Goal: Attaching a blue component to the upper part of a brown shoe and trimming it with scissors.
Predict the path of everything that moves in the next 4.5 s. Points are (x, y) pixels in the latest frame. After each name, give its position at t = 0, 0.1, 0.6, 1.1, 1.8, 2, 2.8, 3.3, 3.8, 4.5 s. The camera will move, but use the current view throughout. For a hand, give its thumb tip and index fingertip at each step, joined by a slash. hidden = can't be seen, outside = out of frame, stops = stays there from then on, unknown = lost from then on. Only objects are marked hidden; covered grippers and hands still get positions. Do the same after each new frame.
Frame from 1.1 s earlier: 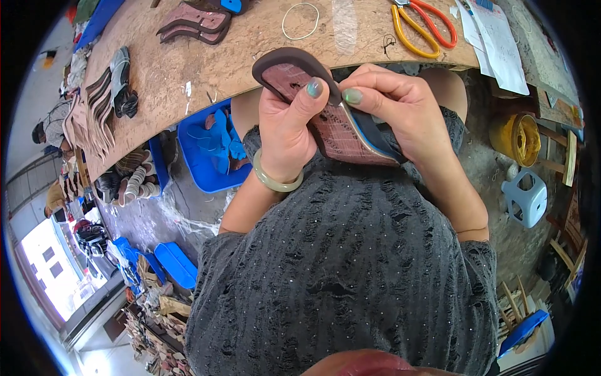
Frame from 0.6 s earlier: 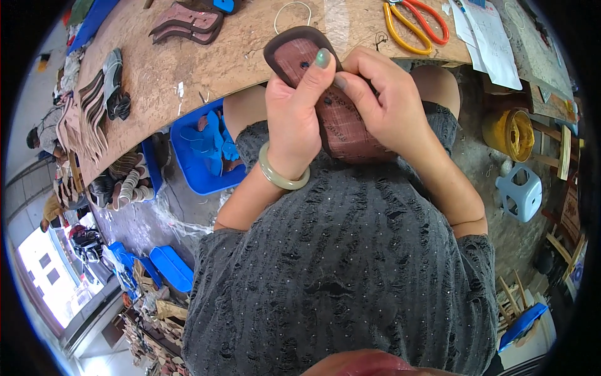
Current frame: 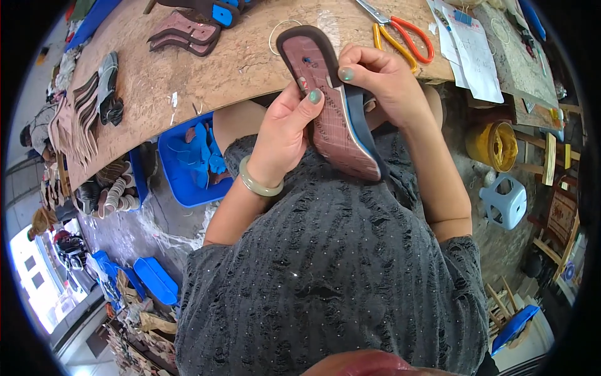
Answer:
brown shoe insole with dark edging: (331, 108) (333, 109) (324, 90) (317, 86) (317, 86) (309, 86) (264, 92) (257, 84) (234, 93) (276, 93)
left hand: (317, 88)/(330, 74) (319, 88)/(332, 73) (314, 79)/(315, 59) (290, 64)/(326, 55) (313, 67)/(332, 54) (305, 66)/(323, 48) (253, 65)/(268, 46) (246, 63)/(255, 45) (217, 61)/(253, 60) (208, 57)/(274, 39)
right hand: (341, 69)/(338, 75) (339, 71)/(338, 72) (353, 86)/(344, 84) (329, 80)/(319, 72) (329, 83)/(323, 71) (327, 79)/(325, 62) (309, 97)/(299, 75) (304, 88)/(293, 67) (273, 129)/(261, 90) (337, 77)/(319, 77)

